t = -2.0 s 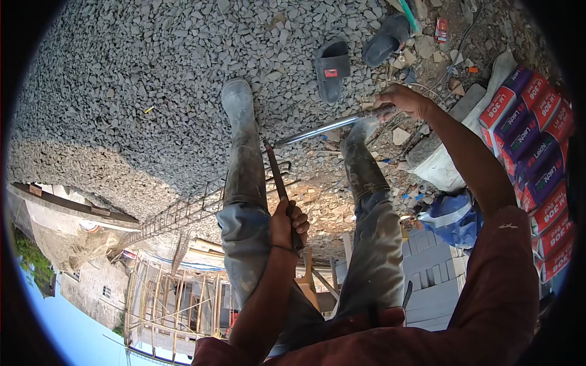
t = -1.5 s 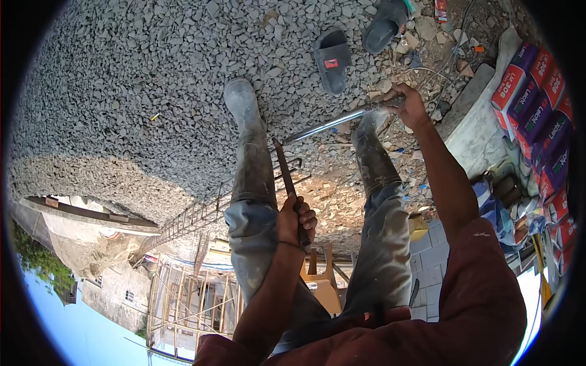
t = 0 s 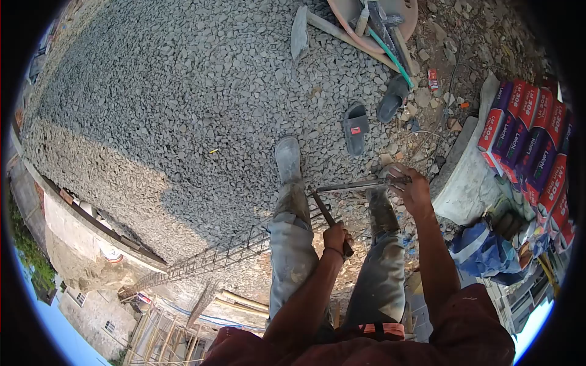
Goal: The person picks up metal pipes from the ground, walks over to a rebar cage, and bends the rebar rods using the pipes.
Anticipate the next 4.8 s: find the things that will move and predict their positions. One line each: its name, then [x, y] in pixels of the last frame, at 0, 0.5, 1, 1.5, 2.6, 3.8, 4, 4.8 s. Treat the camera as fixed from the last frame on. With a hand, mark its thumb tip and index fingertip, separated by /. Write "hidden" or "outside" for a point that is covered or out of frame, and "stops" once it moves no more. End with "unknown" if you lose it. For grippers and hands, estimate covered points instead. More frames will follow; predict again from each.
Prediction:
rusty brown rebar bending pipe: [329, 220] [331, 221] [326, 209] [326, 207] [311, 216] [320, 219] stops
shiny silver metal pipe: [362, 185] [360, 186] [362, 179] [360, 186] [328, 211] [335, 223] [331, 223] [330, 232]
left hand: [342, 220]/[339, 226] [343, 221]/[338, 229] [335, 219]/[335, 226] [336, 217]/[337, 225] [320, 224]/[318, 231] [326, 221]/[327, 230] [323, 223]/[323, 232] [323, 215]/[320, 221]
right hand: [410, 166]/[398, 165] [386, 174]/[399, 187] [381, 184]/[393, 197] [385, 207]/[401, 206] [338, 252]/[345, 257] [342, 262]/[346, 270] [329, 267]/[332, 274] [309, 262]/[311, 265]

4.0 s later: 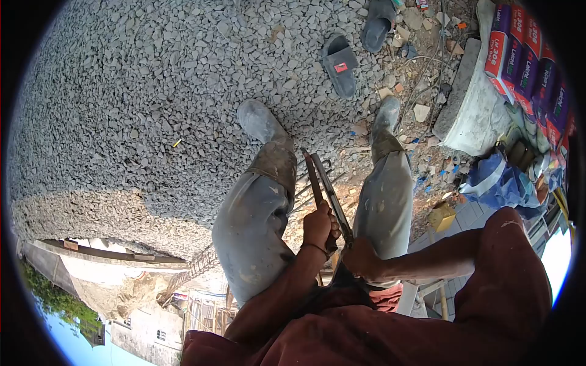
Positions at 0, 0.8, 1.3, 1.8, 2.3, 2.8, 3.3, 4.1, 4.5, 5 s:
rusty brown rebar bending pipe: [318, 195] [317, 189] [313, 180] [328, 168] [320, 178] [308, 185] [326, 185] [306, 178] [319, 160] [312, 149]
shiny silver metal pipe: [335, 201] [340, 213] [337, 203] [361, 182] [437, 167] [432, 234] [384, 234] [388, 173] stops
long rebar cage: [201, 264] [201, 264] [201, 264] [201, 264] [201, 264] [201, 264] [201, 264] [248, 226] [252, 229] [263, 235]
left hand: [326, 197]/[328, 211] [324, 186]/[322, 196] [309, 185]/[314, 194] [325, 164]/[323, 175] [322, 169]/[320, 179] [311, 181]/[308, 186] [335, 210]/[324, 213] [313, 204]/[305, 203] [322, 193]/[315, 192] [313, 179]/[305, 172]
right hand: [344, 250]/[350, 260] [320, 245]/[324, 247] [305, 249]/[305, 249] [311, 223]/[316, 227] [416, 203]/[427, 211] [404, 245]/[405, 254] [353, 249]/[353, 254] [313, 182]/[297, 184] [310, 184]/[293, 186] [321, 224]/[312, 231]

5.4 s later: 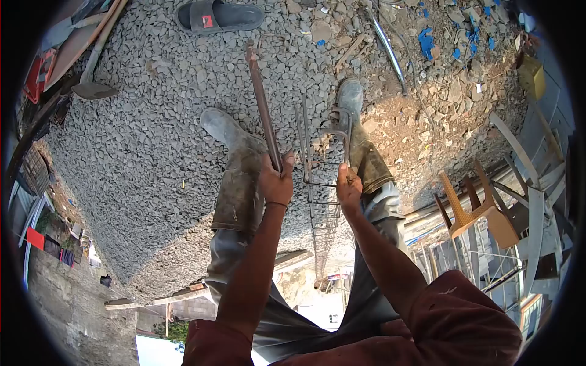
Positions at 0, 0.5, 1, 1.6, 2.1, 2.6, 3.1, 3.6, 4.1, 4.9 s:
rusty brown rebar bending pipe: [264, 112] [280, 116] [272, 118] [306, 100] [269, 94] [249, 155] [260, 171] [273, 142] [281, 106] [277, 107]
long rebar cage: [322, 209] [328, 202] [328, 209] [322, 222] [324, 208] [324, 205] [328, 206] [334, 204] [333, 202] [334, 207]
left hand: [292, 155]/[280, 152] [304, 127]/[301, 130] [299, 128]/[295, 131] [324, 114]/[320, 113] [277, 129]/[270, 128] [269, 184]/[267, 188] [262, 199]/[270, 200] [307, 167]/[288, 166] [313, 111]/[294, 116] [307, 122]/[291, 124]
right hand: [342, 166]/[340, 174] [359, 138]/[348, 154] [353, 141]/[342, 163] [341, 165]/[334, 187] [338, 141]/[335, 166] [325, 142]/[349, 126] [341, 147]/[336, 130] [344, 140]/[343, 139] [338, 143]/[335, 141] [321, 154]/[314, 161]

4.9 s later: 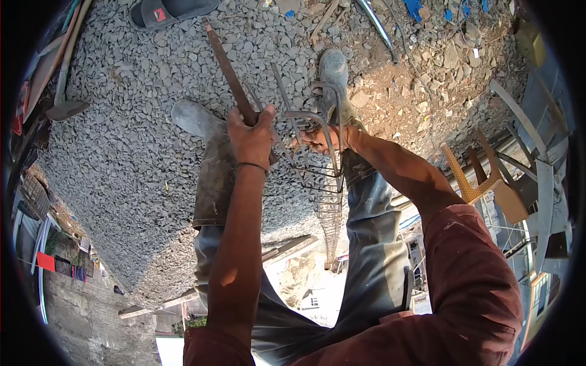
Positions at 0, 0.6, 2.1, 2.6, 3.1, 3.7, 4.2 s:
rusty brown rebar bending pipe: [236, 90] [250, 60] [237, 78] [207, 132] [245, 141] [247, 134] [226, 136]
long rebar cage: [326, 194] [310, 201] [308, 187] [301, 197] [301, 194] [302, 195] [297, 195]
left hand: [274, 102]/[256, 107] [280, 76]/[265, 76] [268, 103]/[256, 106] [201, 160]/[214, 150] [233, 160]/[250, 155] [243, 168]/[237, 148] [224, 164]/[224, 134]
right hand: [303, 136]/[298, 144] [307, 144]/[313, 137] [312, 125]/[320, 119] [306, 108]/[299, 129] [310, 107]/[307, 134] stops

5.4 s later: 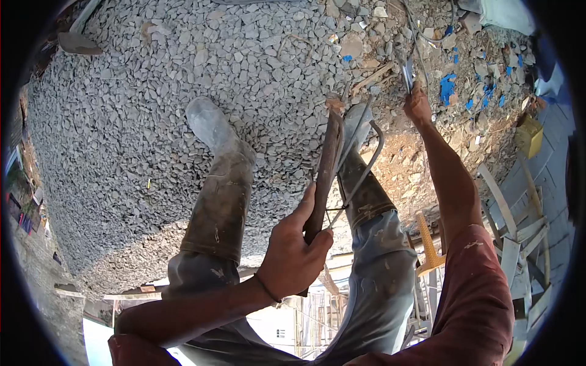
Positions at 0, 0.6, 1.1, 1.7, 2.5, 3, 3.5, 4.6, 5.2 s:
rusty brown rebar bending pipe: [323, 183] [316, 194] [287, 200] [309, 186] [398, 320] [409, 338] [364, 328] [327, 263] [338, 282]
shiny silver metal pipe: [408, 78] [407, 47] [410, 102] [400, 130] [394, 130] stops
long rebar cage: [331, 238] [278, 261] [313, 319] [313, 319] [313, 319] [313, 319] [313, 319] [292, 277] [314, 288]
left hand: [327, 230]/[312, 184] [336, 253]/[306, 207] [287, 266]/[273, 226] [305, 209]/[303, 208] unknown
right hand: [408, 90]/[414, 81] [413, 44]/[420, 32] [410, 121]/[421, 122] [404, 167]/[404, 166] unknown

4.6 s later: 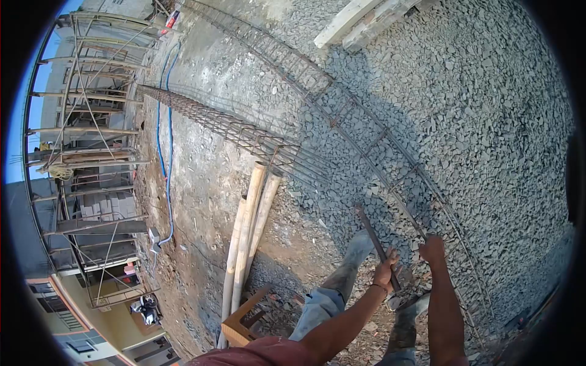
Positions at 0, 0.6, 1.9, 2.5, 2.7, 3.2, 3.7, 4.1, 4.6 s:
rusty brown rebar bending pipe: [378, 247] [345, 275] [402, 251] [402, 246] [393, 245] [399, 347] [463, 347] outside outside
long rebar cage: [353, 124] [296, 161] [366, 204] [374, 222] [372, 216] [391, 206] stops
left hand: [394, 256]/[390, 245] [352, 273]/[365, 264] [403, 241]/[417, 251] [404, 228]/[414, 239] [399, 227]/[406, 235] [388, 362]/[388, 352] [440, 363]/[446, 353] outside outside/[484, 365]
right hand: [421, 244]/[427, 238] [388, 306]/[383, 303] [435, 273]/[427, 271] [437, 263]/[437, 259] [440, 289]/[445, 281] [430, 353]/[430, 354] [423, 354]/[425, 350] outside outside

